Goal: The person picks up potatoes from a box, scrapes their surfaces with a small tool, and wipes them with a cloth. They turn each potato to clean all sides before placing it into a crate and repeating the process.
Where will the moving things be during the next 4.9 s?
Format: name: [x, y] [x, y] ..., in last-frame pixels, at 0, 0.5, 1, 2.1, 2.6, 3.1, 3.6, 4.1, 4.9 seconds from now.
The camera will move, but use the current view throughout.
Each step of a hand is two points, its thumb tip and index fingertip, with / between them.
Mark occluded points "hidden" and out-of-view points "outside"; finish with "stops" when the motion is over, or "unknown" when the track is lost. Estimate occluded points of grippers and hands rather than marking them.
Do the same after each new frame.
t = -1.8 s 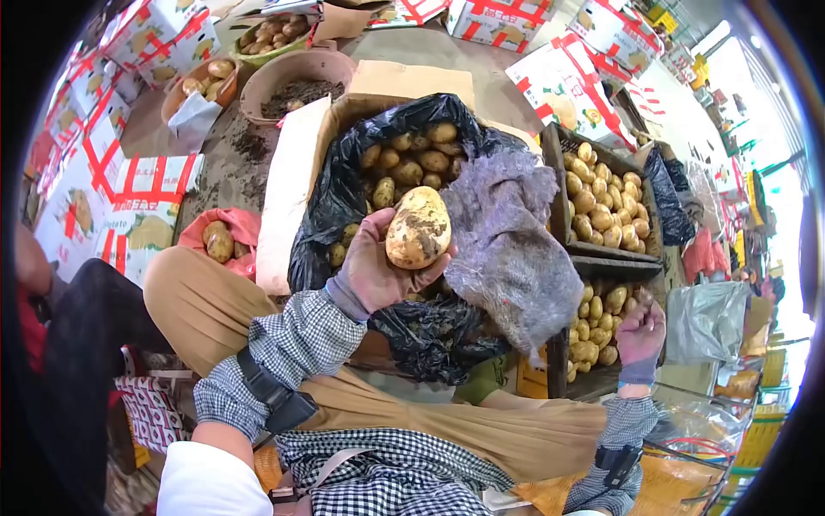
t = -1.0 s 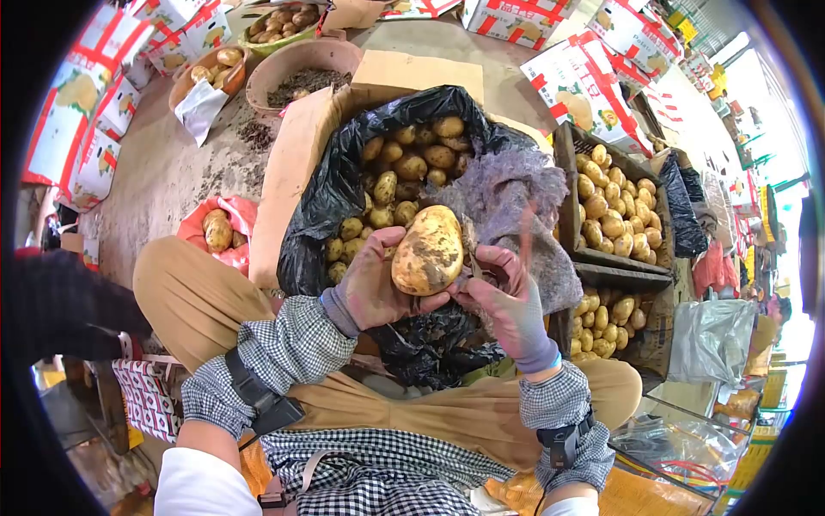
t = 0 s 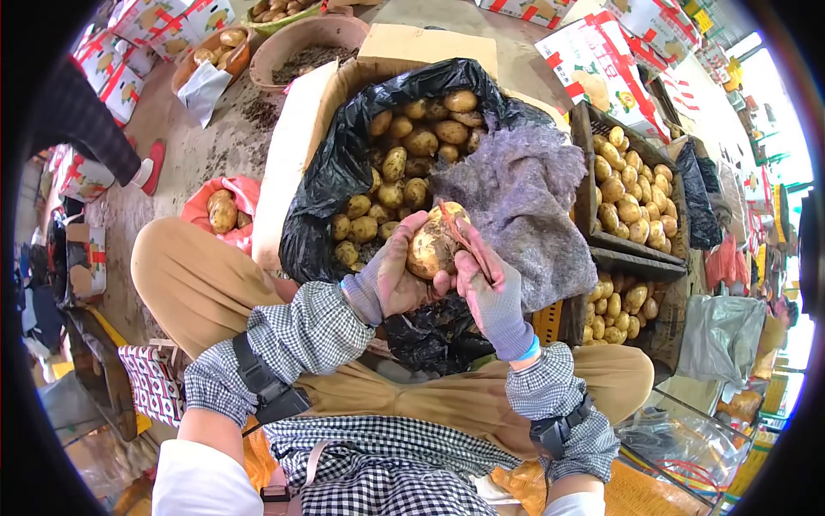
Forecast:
large mud-streaked potato: [436, 241] [423, 256] [422, 259] [435, 236] [616, 249] [720, 356] hidden hidden hidden
large round potato: hidden hidden hidden hidden hidden hidden hidden [445, 196] [446, 218]
small muddy scraper with red tip: [462, 235] [438, 236] [434, 238] [504, 225] hidden hidden hidden [588, 227] [502, 211]
left hand: [421, 214]/[455, 226] [413, 228]/[441, 242] [413, 230]/[442, 248] [414, 210]/[450, 224] [447, 127]/[445, 116] [413, 154]/[419, 137] [438, 157]/[429, 156] [440, 228]/[447, 166] [460, 263]/[443, 180]
right hand: [465, 259]/[464, 224] [450, 257]/[443, 228] [448, 256]/[435, 233] [496, 239]/[506, 218] [651, 252]/[608, 213] [735, 377]/[728, 339] [760, 427]/[757, 435] [594, 257]/[602, 214] [497, 240]/[507, 201]

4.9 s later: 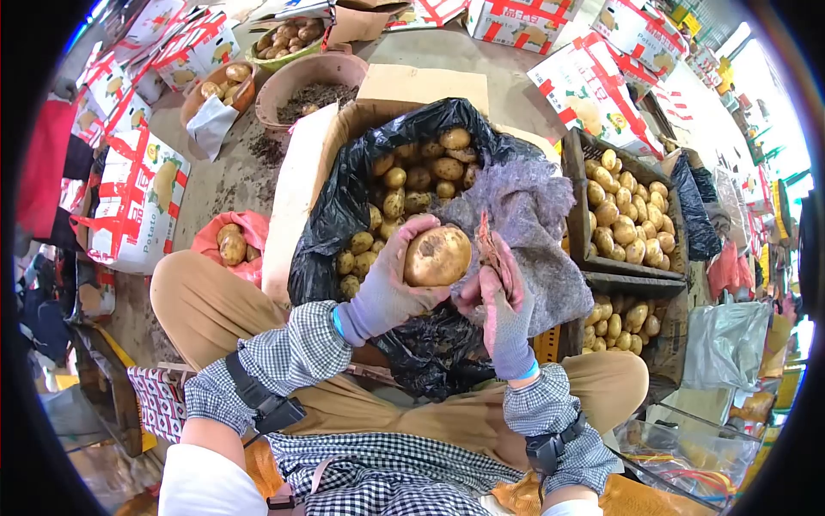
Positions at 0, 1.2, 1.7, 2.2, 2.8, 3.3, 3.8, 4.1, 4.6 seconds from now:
large round potato: [437, 257] [439, 274] [434, 272] [442, 273] [438, 276] [468, 272] [460, 282] [461, 282] [451, 280]
small muddy scraper with red tip: [489, 248] [467, 255] [424, 280] [468, 259] [459, 277] [478, 276] [496, 275] [502, 272] [512, 267]
left hand: [451, 297]/[433, 222] [451, 314]/[447, 246] [440, 307]/[435, 244] [449, 304]/[446, 243] [445, 315]/[447, 243] [448, 302]/[444, 225] [455, 296]/[455, 249] [455, 294]/[455, 250] [457, 311]/[447, 247]
right hand: [484, 274]/[494, 238] [470, 282]/[472, 249] [433, 301]/[427, 274] [481, 280]/[474, 250] [477, 286]/[466, 258] [502, 281]/[475, 249] [458, 320]/[494, 258] [464, 314]/[501, 259] [502, 293]/[505, 259]

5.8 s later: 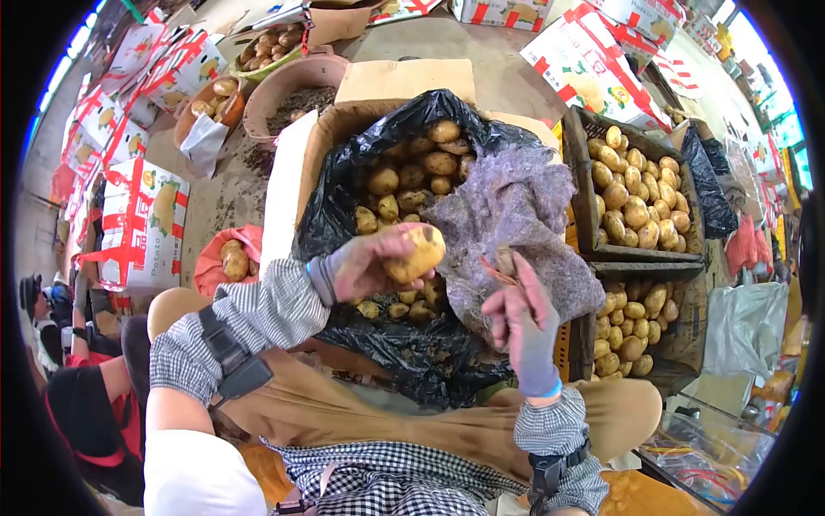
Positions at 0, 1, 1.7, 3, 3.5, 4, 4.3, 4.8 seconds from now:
oval yellow potato: [415, 253] [427, 283] [446, 278] [429, 297] [665, 333] hidden hidden hidden
small potato with dark spots: hidden hidden hidden hidden hidden [425, 226] [425, 295] [414, 299]
small muddy scraper with red tip: [504, 267] [445, 270] hidden hidden hidden [528, 270] [446, 295] [450, 281]
left hand: [412, 244]/[431, 233] [436, 316]/[431, 252] [438, 319]/[439, 252] [432, 307]/[417, 262] [391, 203]/[375, 176] [436, 255]/[439, 203] [436, 325]/[439, 263] [400, 275]/[432, 278]
right hand: [511, 292]/[517, 256] [455, 298]/[454, 263] [471, 291]/[473, 250] [440, 315]/[441, 275] [666, 334]/[657, 321] [534, 298]/[545, 263] [459, 323]/[453, 282] [463, 306]/[462, 268]

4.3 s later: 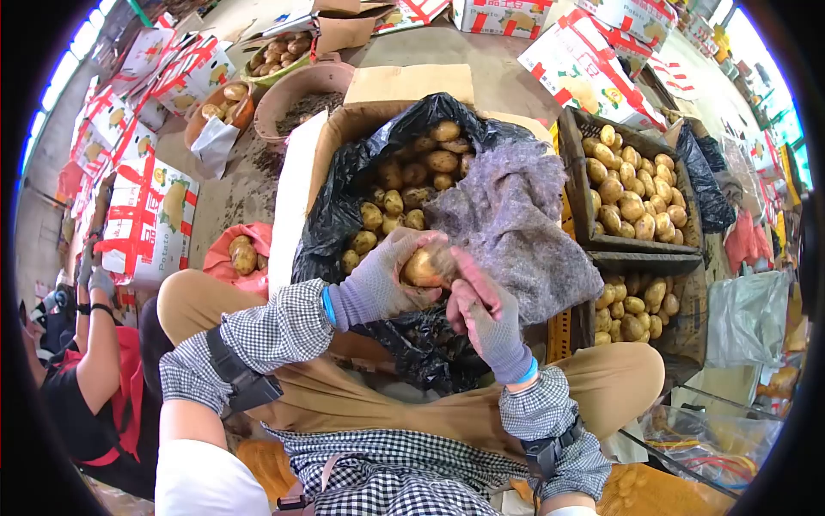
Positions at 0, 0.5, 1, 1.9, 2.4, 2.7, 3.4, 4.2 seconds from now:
small potato with dark spots: [428, 266] [418, 273] [414, 280] [419, 268] [445, 264] [553, 302] hidden hidden
small muddy scraper with red tip: [447, 264] [451, 255] [423, 275] [450, 259] [483, 256] [534, 273] [621, 302] [551, 284]
left hand: [439, 297]/[440, 235] [404, 248]/[434, 255] [396, 254]/[427, 262] [403, 246]/[429, 242] [431, 263]/[444, 236] [471, 326]/[481, 291] [380, 222]/[378, 198] [389, 262]/[398, 242]
right hand: [459, 290]/[453, 253] [464, 276]/[462, 244] [433, 295]/[427, 267] [463, 282]/[461, 250] [487, 276]/[495, 247] [578, 280]/[550, 255] [626, 304]/[625, 286] [560, 273]/[558, 253]

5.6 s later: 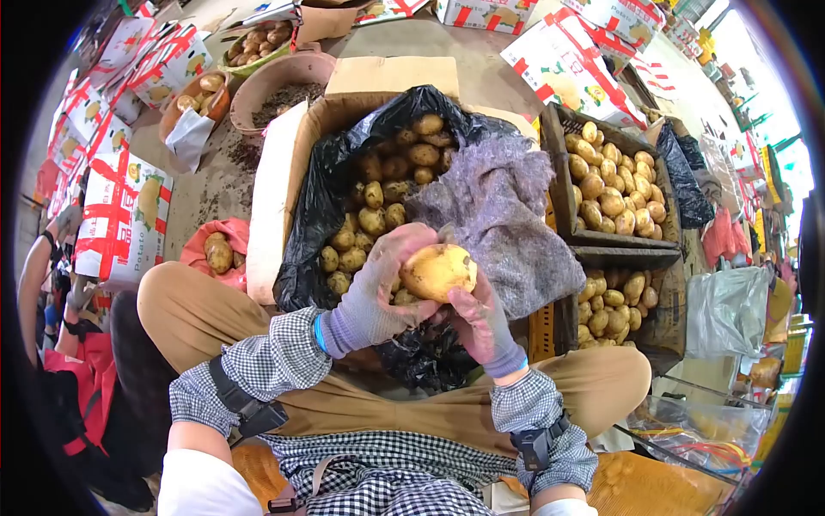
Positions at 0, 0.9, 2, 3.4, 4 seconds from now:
oblong yellow potato: [438, 272] [429, 277] [622, 307] hidden hidden
plump pale yellow potato: hidden hidden hidden [419, 230] [441, 270]
small muddy scraper with red tip: hidden [465, 262] hidden [497, 253] hidden
left hand: [433, 307]/[428, 233] [433, 311]/[431, 250] [420, 220]/[406, 207] [401, 213]/[438, 215] [442, 318]/[438, 222]
right hand: [452, 293]/[449, 252] [483, 294]/[479, 257] [617, 307]/[610, 289] [506, 272]/[504, 247] [463, 293]/[446, 253]

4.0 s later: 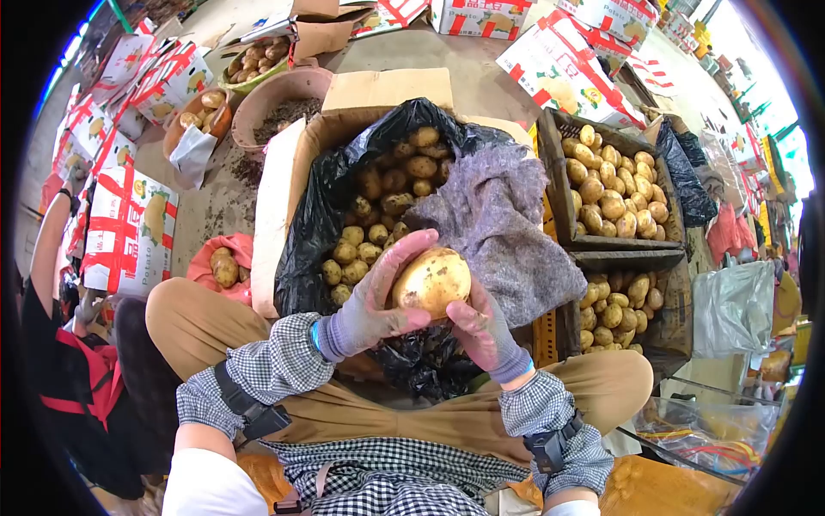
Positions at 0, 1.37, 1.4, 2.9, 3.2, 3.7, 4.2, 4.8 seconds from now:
small muddy scraper with red tip: hidden [613, 284] [608, 283] [438, 259] [430, 263] [458, 251] [435, 269] [439, 265]
left hand: [431, 329]/[428, 236] [359, 258]/[359, 248] [359, 258]/[360, 248] [390, 259]/[419, 261] [389, 260]/[415, 267] [398, 254]/[414, 244] [424, 311]/[413, 240] [429, 311]/[419, 253]
right hand: [453, 305]/[440, 265] [631, 292]/[621, 275] [626, 288]/[616, 271] [441, 289]/[447, 254] [438, 289]/[440, 258] [463, 274]/[469, 244] [445, 299]/[443, 261] [446, 296]/[449, 262]

